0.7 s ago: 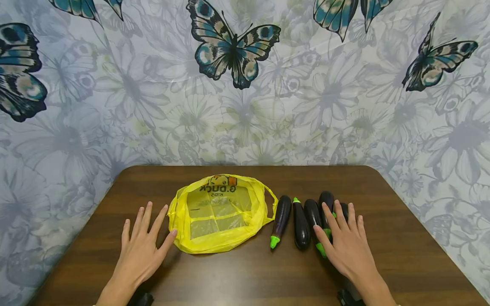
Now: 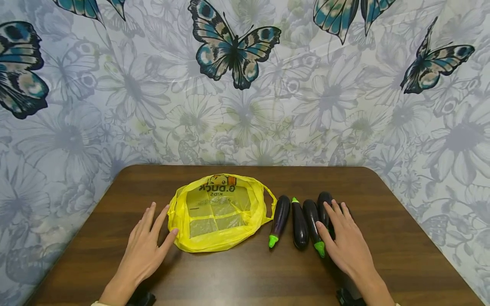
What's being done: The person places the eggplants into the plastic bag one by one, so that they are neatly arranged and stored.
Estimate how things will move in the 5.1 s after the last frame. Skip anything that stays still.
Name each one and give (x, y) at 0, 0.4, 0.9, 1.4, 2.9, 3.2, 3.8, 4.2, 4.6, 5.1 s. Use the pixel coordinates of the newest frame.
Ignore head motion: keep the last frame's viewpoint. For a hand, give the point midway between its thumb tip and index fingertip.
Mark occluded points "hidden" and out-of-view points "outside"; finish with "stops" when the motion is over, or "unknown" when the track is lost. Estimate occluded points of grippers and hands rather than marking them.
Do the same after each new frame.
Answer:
dark purple eggplant with green stem: hidden (344, 225) (344, 225) (344, 225) (348, 228) (348, 227) (351, 227) (352, 226) (355, 224) (353, 221)
right hand: (322, 214) (334, 211) (340, 212) (343, 216) (348, 218) (349, 219) (354, 221) (356, 218) (360, 218) (357, 214)

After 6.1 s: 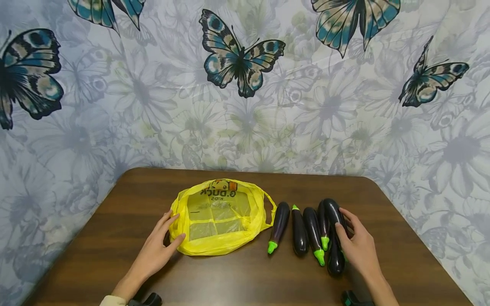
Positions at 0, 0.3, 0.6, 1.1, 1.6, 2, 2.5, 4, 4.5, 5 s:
dark purple eggplant with green stem: (338, 222) (331, 222) (329, 221) (326, 220) (325, 221) (320, 221) (314, 218) (310, 216) (301, 211) (292, 207)
right hand: (340, 216) (334, 218) (331, 217) (329, 217) (327, 217) (322, 217) (316, 216) (311, 213) (301, 208) (291, 206)

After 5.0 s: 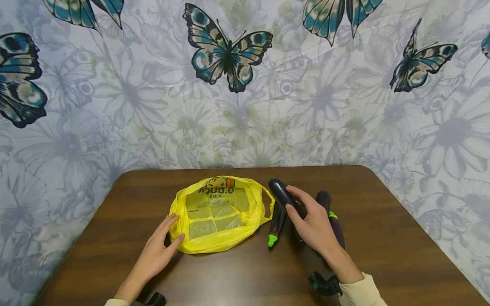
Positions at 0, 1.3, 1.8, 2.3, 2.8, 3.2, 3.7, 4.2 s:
dark purple eggplant with green stem: (288, 200) (250, 211) (239, 217) (229, 222) (222, 227) (221, 230) (218, 232) (213, 230)
right hand: (287, 199) (247, 210) (236, 215) (226, 220) (219, 227) (217, 230) stops

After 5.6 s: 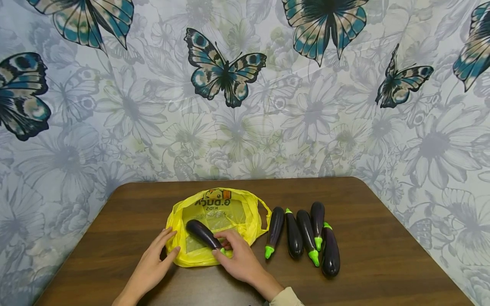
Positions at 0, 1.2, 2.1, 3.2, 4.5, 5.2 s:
dark purple eggplant with green stem: (205, 235) (193, 237) (188, 236) (186, 233) stops
left hand: (177, 239) (178, 239) (178, 240) (181, 240) (182, 237) (188, 238)
right hand: (212, 246) (196, 249) (190, 250) (190, 251) (212, 244) (250, 232)

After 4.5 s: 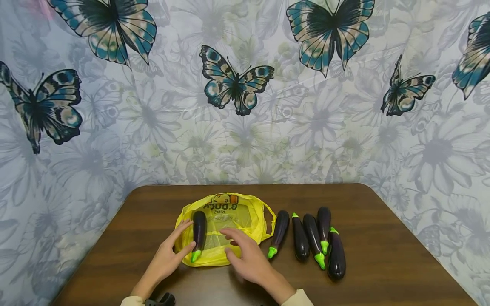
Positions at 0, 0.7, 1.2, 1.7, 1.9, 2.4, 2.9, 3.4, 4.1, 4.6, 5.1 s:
dark purple eggplant with green stem: (279, 234) (279, 234) (279, 234) (279, 234) (279, 234) (279, 234) (279, 234) (279, 234) (278, 225) stops
right hand: (220, 241) (256, 232) (264, 231) (263, 234) (263, 235) (265, 231) (271, 227) (270, 227) (271, 227) (272, 227) (267, 229)

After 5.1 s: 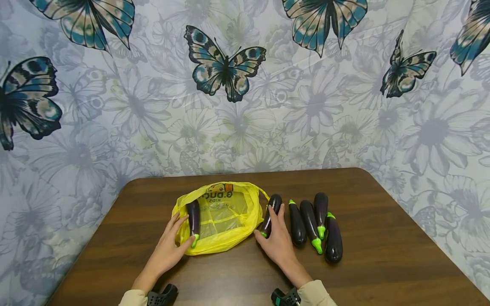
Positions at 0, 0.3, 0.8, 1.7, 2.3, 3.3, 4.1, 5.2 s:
dark purple eggplant with green stem: (270, 216) (269, 216) (269, 217) (268, 216) (267, 216) (262, 213) (252, 213) (236, 215)
right hand: (263, 220) (262, 219) (265, 217) (268, 217) (267, 217) (263, 215) (253, 216) (237, 216)

